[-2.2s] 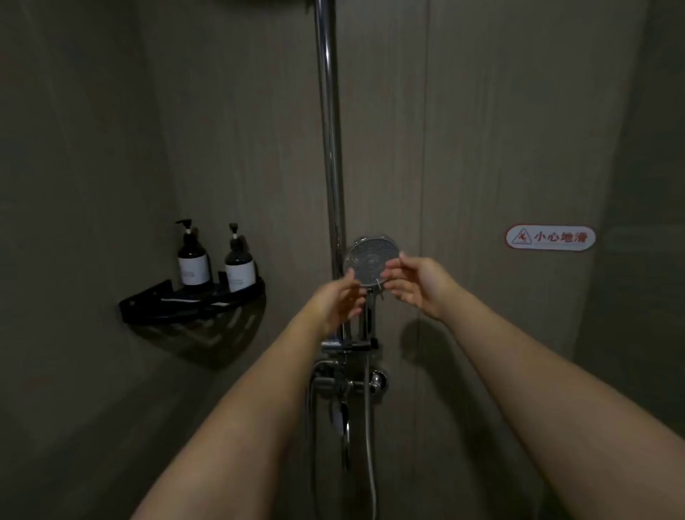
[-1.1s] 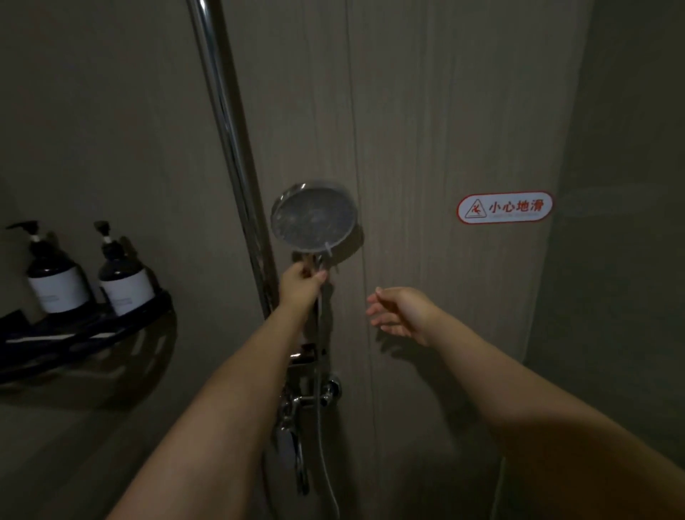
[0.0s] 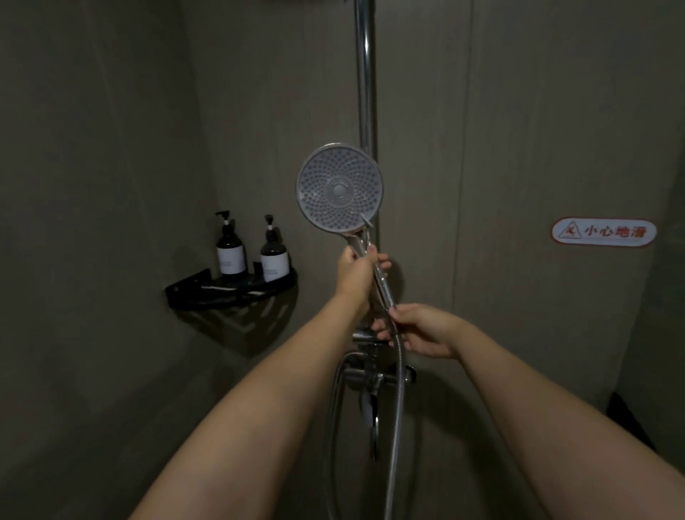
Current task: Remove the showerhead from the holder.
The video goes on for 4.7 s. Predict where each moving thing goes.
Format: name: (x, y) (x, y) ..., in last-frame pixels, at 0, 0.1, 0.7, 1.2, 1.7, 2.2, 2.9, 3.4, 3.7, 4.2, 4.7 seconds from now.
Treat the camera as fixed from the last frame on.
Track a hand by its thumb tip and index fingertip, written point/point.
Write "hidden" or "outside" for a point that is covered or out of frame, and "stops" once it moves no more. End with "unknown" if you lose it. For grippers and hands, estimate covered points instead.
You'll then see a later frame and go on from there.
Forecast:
round chrome handheld showerhead: (344, 202) (330, 205) (287, 195) (261, 207) (252, 204) (250, 204) (253, 206) (263, 212) stops
flexible metal shower hose: (397, 429) (385, 432) (378, 446) (366, 453) (353, 458) (364, 458) (351, 465) (372, 472) (370, 471) (353, 477) (359, 477)
left hand: (372, 247)/(374, 247) (359, 250)/(361, 249) (326, 245)/(325, 245) (309, 251)/(307, 250) (297, 250)/(297, 249) (297, 248)/(296, 248) (300, 250)/(298, 250) (308, 255)/(305, 254) (309, 255)/(307, 255) (308, 259)/(306, 260) (306, 261)/(305, 261)
right hand: (386, 311)/(376, 313) (374, 314)/(365, 319) (326, 319)/(331, 325) (321, 325)/(326, 329) (327, 299)/(310, 316) (323, 311)/(317, 319) (326, 303)/(321, 307) (328, 313)/(325, 323) (326, 320)/(324, 323) (319, 325)/(321, 334) (323, 330)/(316, 334)

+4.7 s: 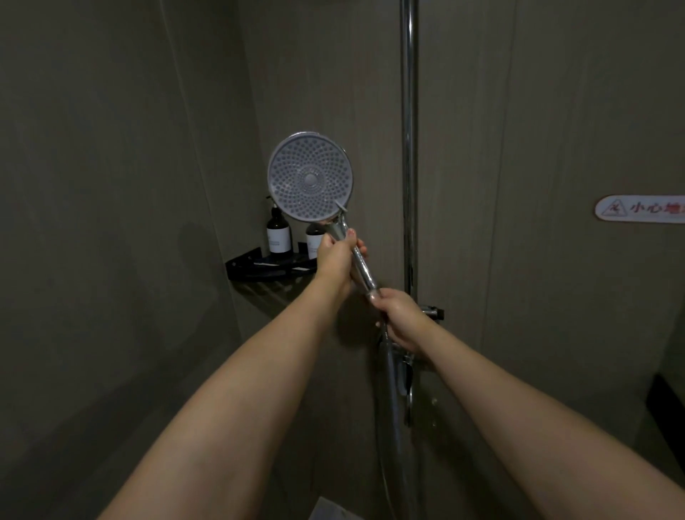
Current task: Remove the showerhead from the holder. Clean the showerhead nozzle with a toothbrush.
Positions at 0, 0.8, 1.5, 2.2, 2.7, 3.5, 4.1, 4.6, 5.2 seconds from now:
round chrome handheld showerhead: (315, 191) (318, 191) (324, 192) (328, 194) (337, 193) (337, 198) (343, 189) (371, 203) (399, 225)
flexible metal shower hose: (396, 429) (400, 432) (409, 431) (407, 427) (406, 429) (414, 425) (423, 418) (440, 415) (462, 411)
left hand: (352, 233)/(352, 233) (356, 235)/(355, 234) (362, 235)/(361, 230) (366, 236)/(365, 234) (374, 236)/(374, 234) (374, 239)/(373, 236) (365, 237)/(363, 240) (383, 249)/(376, 258) (405, 265)/(408, 265)
right hand: (367, 295)/(361, 298) (365, 297)/(364, 303) (380, 294)/(376, 297) (385, 291)/(379, 294) (390, 291)/(382, 297) (392, 297)/(382, 300) (428, 284)/(414, 293) (439, 306)/(432, 304) (457, 316)/(457, 304)

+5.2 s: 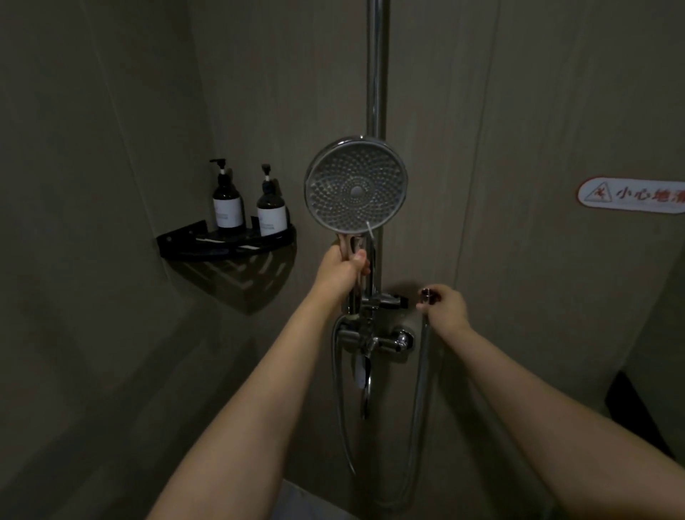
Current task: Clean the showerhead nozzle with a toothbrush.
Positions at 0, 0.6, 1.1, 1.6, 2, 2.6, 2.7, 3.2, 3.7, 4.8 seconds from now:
round chrome handheld showerhead: (355, 201) (354, 189) (356, 196) (338, 200) (309, 192) (167, 155) (153, 159) (146, 179) (239, 237) (249, 277)
flexible metal shower hose: (417, 413) (387, 349) (373, 347) (372, 348) (350, 384) stops
white toothbrush: (214, 240) (214, 240) (214, 240) (214, 240) (214, 240) (232, 242) (228, 238) (205, 218) (286, 205) (258, 236)
left hand: (361, 249)/(365, 249) (361, 230)/(363, 230) (360, 236)/(361, 234) (344, 237)/(347, 235) (319, 231)/(320, 229) (194, 203)/(193, 205) (182, 207)/(180, 210) (177, 224)/(176, 227) (261, 282)/(262, 282) (263, 320)/(265, 327)
right hand: (420, 308)/(421, 294) (404, 278)/(407, 268) (392, 296)/(394, 288) (398, 296)/(401, 300) (338, 292)/(343, 287) (224, 230)/(232, 229) (229, 235)/(233, 235) (223, 223)/(219, 219) (298, 224)/(287, 223) (271, 247)/(274, 255)

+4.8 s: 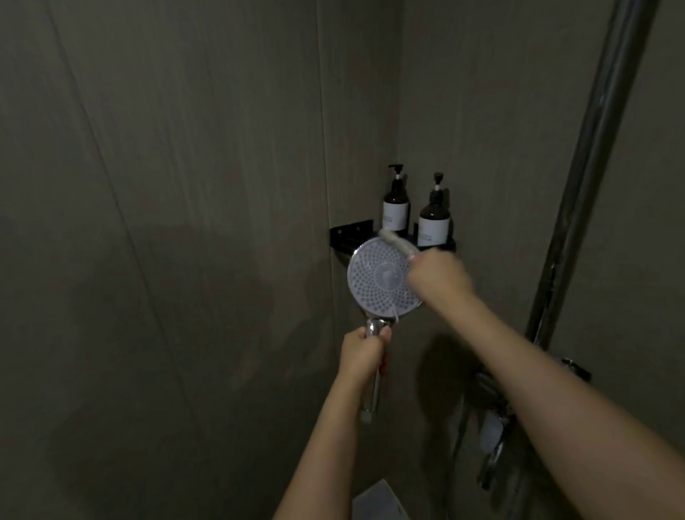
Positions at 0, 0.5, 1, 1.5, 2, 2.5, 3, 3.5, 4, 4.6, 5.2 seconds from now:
round chrome handheld showerhead: (384, 287) (376, 288) (366, 278) (366, 292) (359, 288) (354, 295) (353, 295) (349, 296) (354, 291) (355, 293) (348, 294)
white toothbrush: (405, 248) (406, 239) (358, 285) (412, 253) (363, 297) (413, 270) (399, 276) (404, 274) (386, 302) (402, 300) (435, 277)
left hand: (386, 333)/(385, 341) (378, 333)/(376, 342) (370, 336)/(368, 345) (368, 337)/(366, 346) (362, 336)/(360, 346) (359, 341)/(355, 351) (356, 338)/(355, 349) (354, 340)/(351, 352) (359, 333)/(356, 345) (360, 334)/(359, 345) (353, 337)/(352, 349)
right hand: (413, 263)/(416, 272) (417, 244)/(417, 260) (366, 291)/(369, 292) (416, 261)/(416, 274) (381, 296)/(373, 298) (421, 281)/(417, 290) (404, 290)/(400, 300) (413, 283)/(406, 291) (401, 301)/(398, 308) (411, 303)/(408, 311) (437, 288)/(438, 305)

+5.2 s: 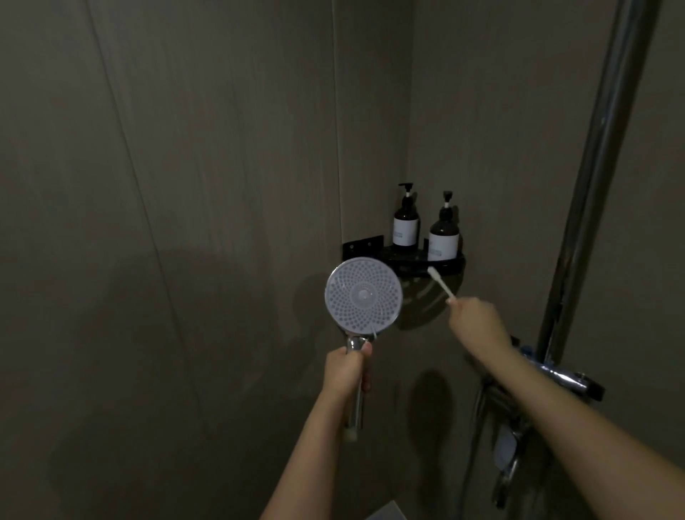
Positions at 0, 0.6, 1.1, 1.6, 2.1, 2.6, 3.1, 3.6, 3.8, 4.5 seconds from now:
round chrome handheld showerhead: (363, 306) (364, 302) (366, 302) (363, 303) (374, 296) (380, 307) (373, 288) (366, 286) (361, 265) (357, 257)
white toothbrush: (446, 289) (391, 327) (415, 261) (405, 274) (384, 310) (401, 239) (367, 296) (394, 275) (383, 296) (385, 351)
left hand: (368, 347)/(368, 359) (369, 344)/(368, 356) (369, 344)/(368, 354) (367, 346)/(363, 355) (377, 345)/(375, 355) (382, 349)/(379, 359) (386, 348)/(382, 358) (334, 304)/(377, 339) (324, 286)/(374, 315) (321, 279)/(377, 303)
right hand: (448, 300)/(450, 318) (395, 325)/(405, 348) (413, 268)/(413, 295) (403, 281)/(408, 306) (385, 310)/(399, 325) (404, 250)/(407, 265) (372, 294)/(378, 303) (395, 276)/(405, 299) (384, 293)/(394, 315) (388, 347)/(402, 357)

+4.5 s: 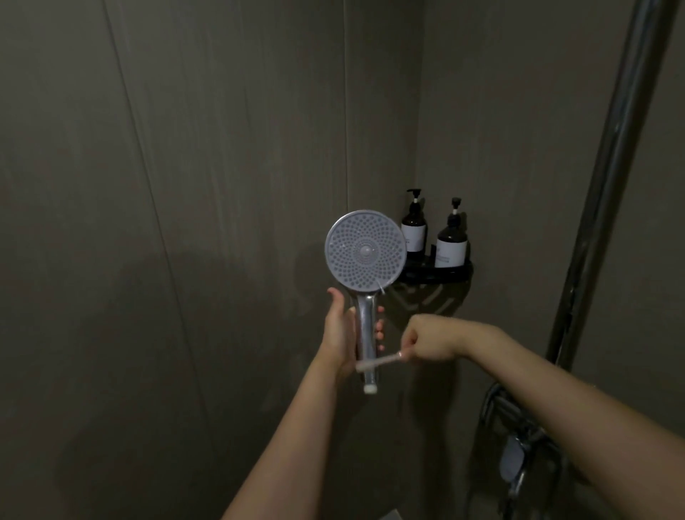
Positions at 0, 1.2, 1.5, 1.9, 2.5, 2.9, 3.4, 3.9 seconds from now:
round chrome handheld showerhead: (365, 263) (366, 263) (342, 256) (339, 262) (334, 264) (339, 274) (366, 282) (396, 353)
white toothbrush: (392, 358) (409, 365) (408, 361) (409, 369) (420, 346) (406, 343) (460, 318) (431, 385)
left hand: (329, 285)/(384, 310) (348, 287)/(389, 311) (345, 285)/(370, 303) (341, 289)/(367, 308) (342, 292)/(364, 309) (349, 303)/(369, 319) (382, 316)/(388, 325) (427, 395)/(431, 387)
right hand: (395, 354)/(410, 365) (414, 362)/(436, 375) (413, 357)/(435, 370) (411, 362)/(425, 374) (421, 346)/(424, 353) (412, 346)/(426, 366) (453, 312)/(443, 316) (424, 382)/(421, 380)

